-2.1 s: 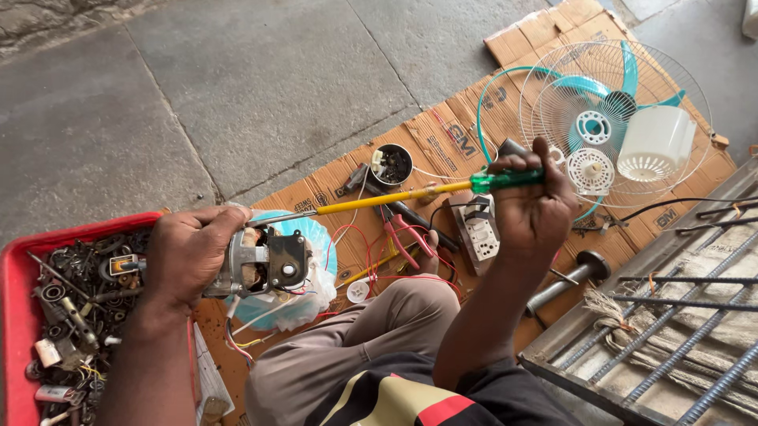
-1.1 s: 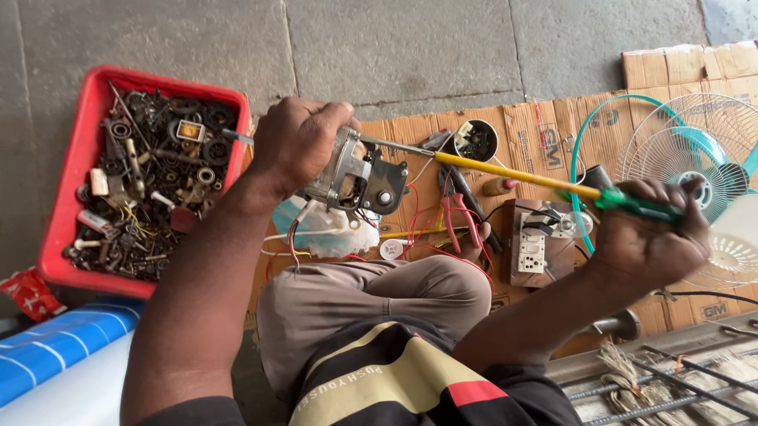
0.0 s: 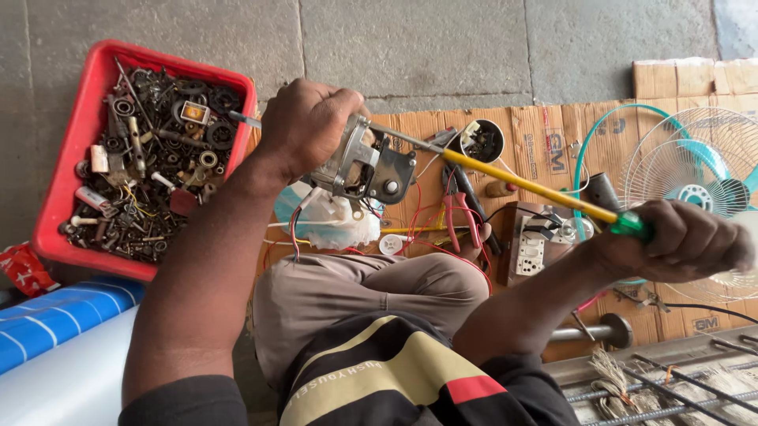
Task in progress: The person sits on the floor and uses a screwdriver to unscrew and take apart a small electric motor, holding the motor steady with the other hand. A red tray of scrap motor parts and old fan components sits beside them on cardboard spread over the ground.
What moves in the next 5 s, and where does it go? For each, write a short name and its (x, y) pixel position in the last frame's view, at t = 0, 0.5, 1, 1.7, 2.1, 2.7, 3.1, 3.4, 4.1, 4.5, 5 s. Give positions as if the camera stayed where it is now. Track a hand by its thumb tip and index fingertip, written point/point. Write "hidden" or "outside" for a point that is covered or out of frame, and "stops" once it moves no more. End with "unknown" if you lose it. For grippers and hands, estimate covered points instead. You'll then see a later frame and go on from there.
small metal fan motor with wires: (354, 159) (331, 168) (328, 169) (329, 164) (329, 166) (343, 164) (352, 167) (353, 168) (356, 178) (359, 183) (338, 176)
long yellow screwdriver with green handle: (527, 186) (500, 192) (493, 186) (486, 176) (490, 192) (506, 183) (515, 196) (504, 208) (490, 237) (510, 235) (483, 230)
left hand: (353, 99)/(357, 118) (335, 107)/(348, 125) (334, 107)/(348, 122) (335, 106)/(348, 122) (336, 107)/(349, 122) (346, 103)/(354, 116) (357, 107)/(355, 124) (362, 107)/(360, 122) (370, 120)/(371, 140) (373, 119)/(364, 137) (366, 132)/(363, 137)
right hand: (747, 244)/(737, 249) (716, 242)/(684, 260) (703, 222)/(701, 221) (683, 205)/(666, 194) (727, 254)/(686, 269) (730, 232)/(716, 235) (660, 236)/(635, 236) (644, 263)/(617, 246) (592, 308)/(558, 299) (610, 303)/(605, 270) (579, 306)/(595, 277)

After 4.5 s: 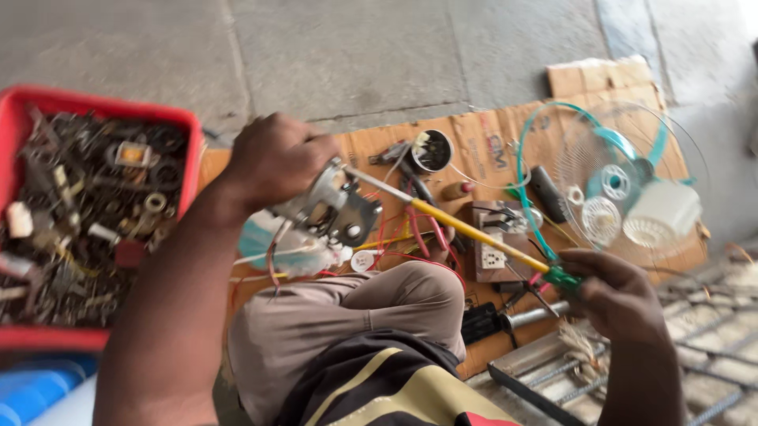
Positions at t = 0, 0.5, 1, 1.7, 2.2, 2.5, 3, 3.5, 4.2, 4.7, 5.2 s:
small metal fan motor with wires: (324, 204) (303, 200) (296, 203) (293, 207) (285, 205) (290, 208) (290, 204) (297, 203) stops
long yellow screwdriver with green handle: (470, 232) (446, 231) (446, 229) (440, 242) (440, 235) (421, 261) (424, 254) (428, 253) (441, 235) (440, 245) (444, 235)
left hand: (330, 140)/(322, 158) (326, 154)/(322, 159) (312, 160)/(323, 158) (309, 172)/(318, 173) (302, 171)/(313, 172) (304, 172)/(314, 175) (311, 171)/(321, 172) (316, 170)/(325, 172) stops
right hand: (565, 278)/(556, 250) (541, 286)/(549, 257) (527, 282)/(534, 255) (542, 292)/(525, 275) (535, 285)/(542, 265) (504, 299)/(490, 333) (507, 296)/(491, 320) (522, 287)/(501, 314) (511, 282)/(507, 277) (519, 295)/(509, 288) (514, 280)/(509, 273)

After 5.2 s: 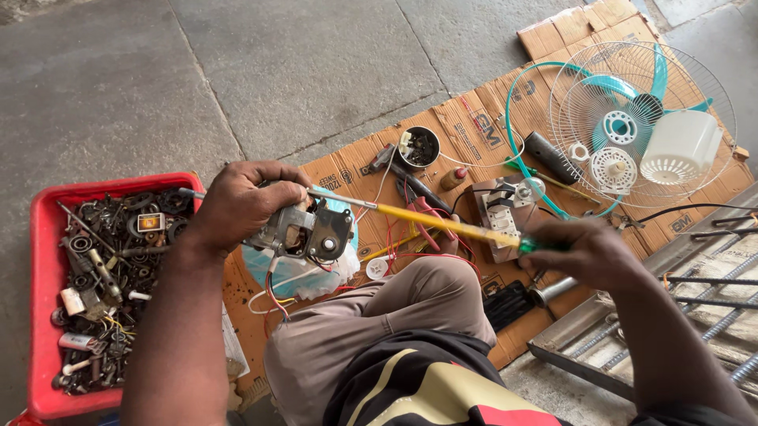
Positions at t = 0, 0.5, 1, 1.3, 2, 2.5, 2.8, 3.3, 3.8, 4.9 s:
small metal fan motor with wires: (290, 228) (302, 223) (302, 222) (300, 228) (294, 221) (294, 210) (297, 214) (295, 216) (295, 217) (296, 206)
long yellow screwdriver with green handle: (444, 224) (453, 229) (464, 212) (458, 228) (446, 167) (437, 161) (448, 160) (448, 166) (450, 159) (447, 146)
left hand: (299, 192)/(309, 191) (302, 181)/(313, 183) (301, 176)/(313, 178) (305, 187)/(313, 187) (297, 178)/(304, 179) (295, 172)/(295, 164) (295, 174)/(301, 171) (292, 174)/(303, 175) (293, 173)/(304, 176) (278, 159)/(296, 168)
right hand: (521, 251)/(518, 246) (546, 245)/(537, 260) (571, 240)/(561, 231) (572, 236)/(539, 259) (546, 147)/(533, 148) (482, 149)/(468, 152) (503, 148)/(492, 150) (504, 153)/(496, 157) (500, 144)/(496, 146) (483, 132)/(481, 123)

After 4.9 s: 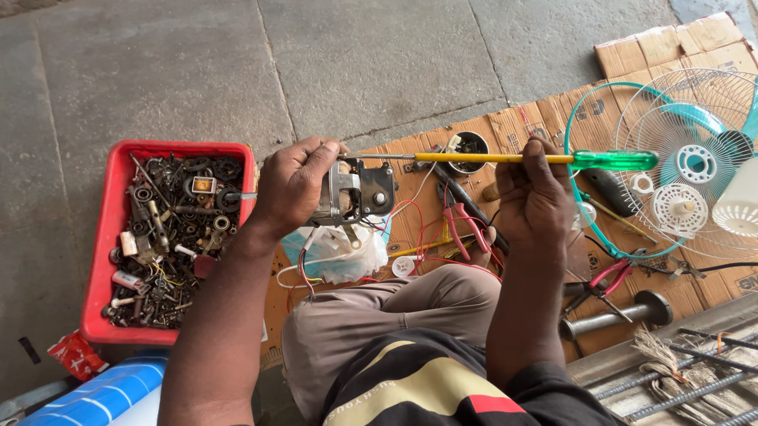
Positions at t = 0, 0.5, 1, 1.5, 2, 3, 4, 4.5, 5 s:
left hand: (330, 146)/(344, 156) (328, 147)/(344, 158) (326, 149)/(342, 157) (329, 149)/(343, 159) (317, 133)/(341, 148) (310, 127)/(334, 135) (335, 158)/(342, 157) (333, 154)/(341, 155) (330, 150)/(343, 154)
right hand: (538, 148)/(537, 139) (545, 142)/(546, 137) (535, 141)/(543, 130) (533, 135)/(534, 132) (536, 139)/(553, 118) (533, 143)/(542, 126) (512, 150)/(529, 120) (512, 146)/(520, 121) (520, 138)/(531, 121)

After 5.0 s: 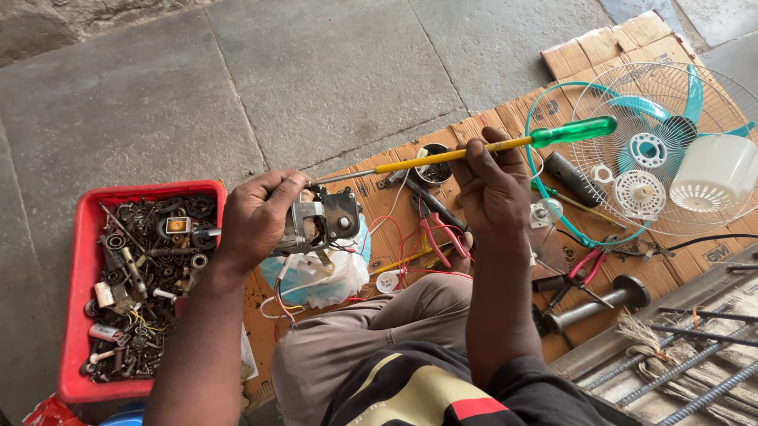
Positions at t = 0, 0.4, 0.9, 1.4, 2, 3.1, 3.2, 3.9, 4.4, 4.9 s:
long yellow screwdriver with green handle: (464, 154) (462, 155) (472, 150) (483, 146) (558, 102) (339, 179) (341, 183) (342, 183) (345, 180) (351, 179)
left hand: (296, 178)/(309, 180) (291, 173)/(311, 184) (293, 173)/(312, 184) (291, 166)/(315, 182) (291, 165)/(304, 161) (298, 177)/(297, 160) (296, 177)/(296, 160) (299, 176)/(297, 162) (298, 174)/(305, 169) (294, 178)/(304, 173)
right hand: (478, 146)/(485, 129) (481, 141)/(486, 127) (484, 140)/(493, 117) (495, 141)/(510, 107) (547, 90)/(569, 69) (323, 193)/(324, 171) (330, 190)/(325, 169) (335, 192)/(327, 170) (326, 193)/(323, 156) (324, 189)/(328, 156)

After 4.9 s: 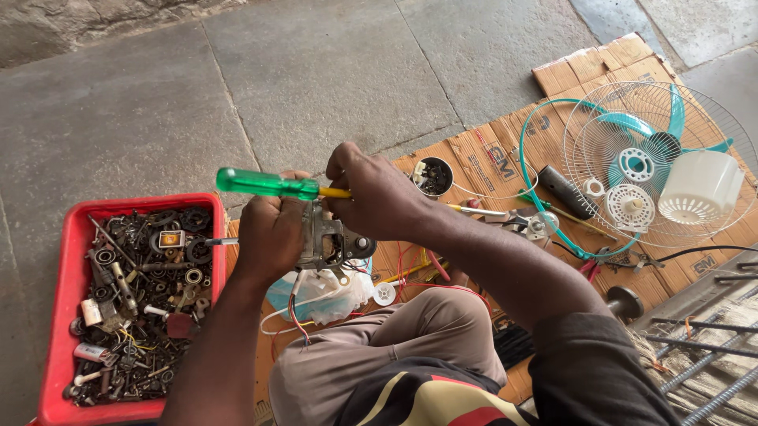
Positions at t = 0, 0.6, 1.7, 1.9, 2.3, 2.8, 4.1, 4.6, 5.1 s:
long yellow screwdriver with green handle: (358, 195) (419, 207) (594, 212) (607, 235) (490, 230) (485, 226) (491, 225) (493, 223) (505, 223)
left hand: (299, 193)/(308, 188) (312, 199)/(316, 204) (326, 196)/(319, 198) (325, 193)/(319, 195) (317, 193)/(317, 197) (316, 190)/(316, 196) (314, 186)/(312, 190) (308, 188)/(308, 190) (307, 189)/(305, 194)
right hand: (330, 204)/(335, 172) (403, 221)/(405, 215) (611, 180)/(623, 158) (713, 212)/(736, 194) (603, 219)/(636, 201) (593, 212)/(625, 196) (608, 218)/(639, 194) (642, 174)/(631, 187) (649, 185)/(648, 198)

